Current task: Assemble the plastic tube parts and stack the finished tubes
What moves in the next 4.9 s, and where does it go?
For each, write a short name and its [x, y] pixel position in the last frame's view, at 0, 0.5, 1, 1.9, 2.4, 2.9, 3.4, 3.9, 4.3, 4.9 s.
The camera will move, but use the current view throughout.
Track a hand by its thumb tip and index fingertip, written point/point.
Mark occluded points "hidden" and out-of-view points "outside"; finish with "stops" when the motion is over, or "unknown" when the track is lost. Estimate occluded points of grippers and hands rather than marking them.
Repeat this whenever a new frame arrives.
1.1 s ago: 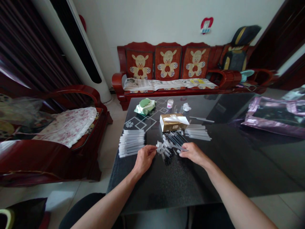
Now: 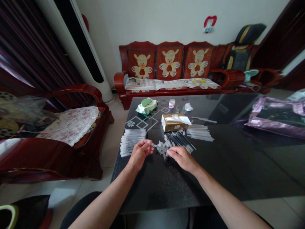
translucent plastic pen tube: [162, 148] [161, 150] [159, 151] [161, 149] [134, 132] [134, 135] hidden hidden hidden hidden
translucent plastic pen tube: hidden hidden hidden hidden hidden hidden hidden [200, 143] [199, 145] [164, 159]
left hand: [151, 142]/[152, 142] [151, 142]/[153, 144] [152, 144]/[155, 146] [155, 144]/[156, 145] [126, 132]/[125, 132] [125, 137]/[124, 136] [140, 140]/[141, 138] [151, 147]/[153, 146] [153, 149]/[155, 147] [164, 153]/[165, 158]
right hand: [168, 151]/[168, 159] [167, 153]/[170, 161] [165, 152]/[167, 162] [167, 150]/[166, 157] [174, 145]/[170, 150] [194, 137]/[190, 139] [205, 141]/[202, 136] [202, 145]/[202, 144] [200, 142]/[199, 141] [171, 160]/[171, 160]

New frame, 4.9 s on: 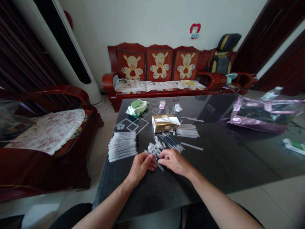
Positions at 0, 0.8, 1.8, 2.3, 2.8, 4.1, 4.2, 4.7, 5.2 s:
translucent plastic pen tube: [154, 161] [150, 159] [148, 158] [149, 160] [149, 162] [135, 144] [134, 143] [139, 146] [143, 148]
thin black pen refill: hidden hidden hidden hidden [176, 146] [159, 154] [158, 154] [156, 157] [150, 151]
left hand: [154, 154]/[155, 159] [149, 149]/[150, 156] [148, 149]/[149, 155] [150, 150]/[150, 155] [151, 152]/[150, 158] [131, 139]/[134, 141] [128, 138]/[132, 140] [136, 141]/[138, 143] [144, 145]/[144, 147]
right hand: [161, 161]/[162, 161] [177, 146]/[176, 147] [179, 144]/[178, 146] [171, 151]/[169, 153] [178, 146]/[178, 147] [168, 162]/[169, 162] [168, 163]/[169, 163] [166, 163]/[166, 163] [167, 148]/[165, 148]

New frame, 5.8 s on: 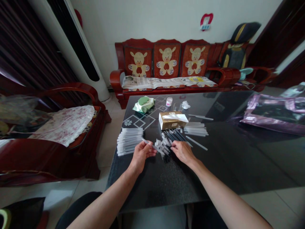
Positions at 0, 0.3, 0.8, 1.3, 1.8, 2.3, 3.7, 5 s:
small pen tip: hidden hidden [172, 148] [173, 148] [166, 151] [164, 151] stops
right hand: [172, 148]/[172, 148] [171, 148]/[172, 148] [174, 148]/[174, 150] [174, 149]/[173, 149] [168, 152]/[168, 151] [165, 153]/[166, 152] [166, 145]/[166, 153] [166, 147]/[164, 154]

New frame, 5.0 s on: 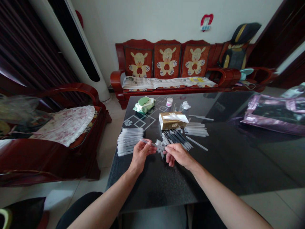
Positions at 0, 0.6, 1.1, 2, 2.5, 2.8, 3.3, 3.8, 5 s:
translucent plastic pen tube: [153, 144] [153, 144] [154, 145] [169, 140] [169, 139] [163, 142] [162, 143] [159, 146] [157, 150]
small translucent pen cap: hidden hidden hidden hidden [159, 147] [150, 141] [147, 139] [150, 142] [151, 147]
left hand: [151, 143]/[151, 142] [151, 142]/[151, 142] [152, 143]/[151, 143] [161, 157]/[167, 154] [159, 154]/[165, 150] [150, 142]/[150, 140] [146, 138]/[148, 137] [148, 140]/[149, 138] [150, 142]/[152, 144]
right hand: [166, 147]/[164, 154] [164, 151]/[164, 151] [165, 148]/[164, 156] [172, 142]/[172, 145] [172, 142]/[173, 145] [171, 145]/[170, 148] [171, 146]/[170, 149] [165, 150]/[165, 154] [162, 152]/[162, 160]

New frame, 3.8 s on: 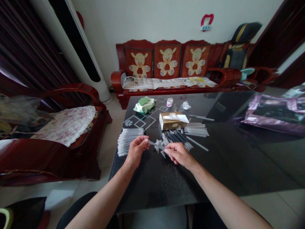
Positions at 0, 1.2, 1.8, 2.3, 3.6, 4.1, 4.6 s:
translucent plastic pen tube: [160, 146] [157, 150] [158, 150] [157, 148] [132, 133] hidden hidden
left hand: [148, 140]/[149, 138] [150, 142]/[152, 144] [150, 143]/[153, 144] [153, 147]/[153, 144] [123, 134]/[126, 131] [142, 139]/[146, 138] [155, 149]/[161, 148]
right hand: [166, 150]/[165, 154] [162, 152]/[163, 160] [162, 150]/[162, 157] [163, 149]/[161, 155] unknown

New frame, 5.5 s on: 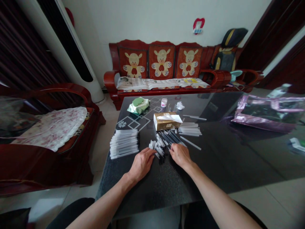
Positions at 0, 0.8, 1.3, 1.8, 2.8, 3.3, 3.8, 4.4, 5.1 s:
thin black pen refill: [169, 149] [146, 148] [147, 148] [145, 146] [149, 151] stops
left hand: [153, 156]/[158, 154] [151, 147]/[151, 151] [150, 146]/[151, 150] [149, 145]/[151, 147] [152, 148]/[151, 149] stops
right hand: [171, 150]/[172, 152] [165, 148]/[163, 147] [167, 146]/[165, 143] [172, 145]/[170, 142] [191, 143]/[190, 144] [185, 143]/[184, 145] [186, 144]/[185, 146] [170, 152]/[169, 154] [168, 146]/[166, 144]

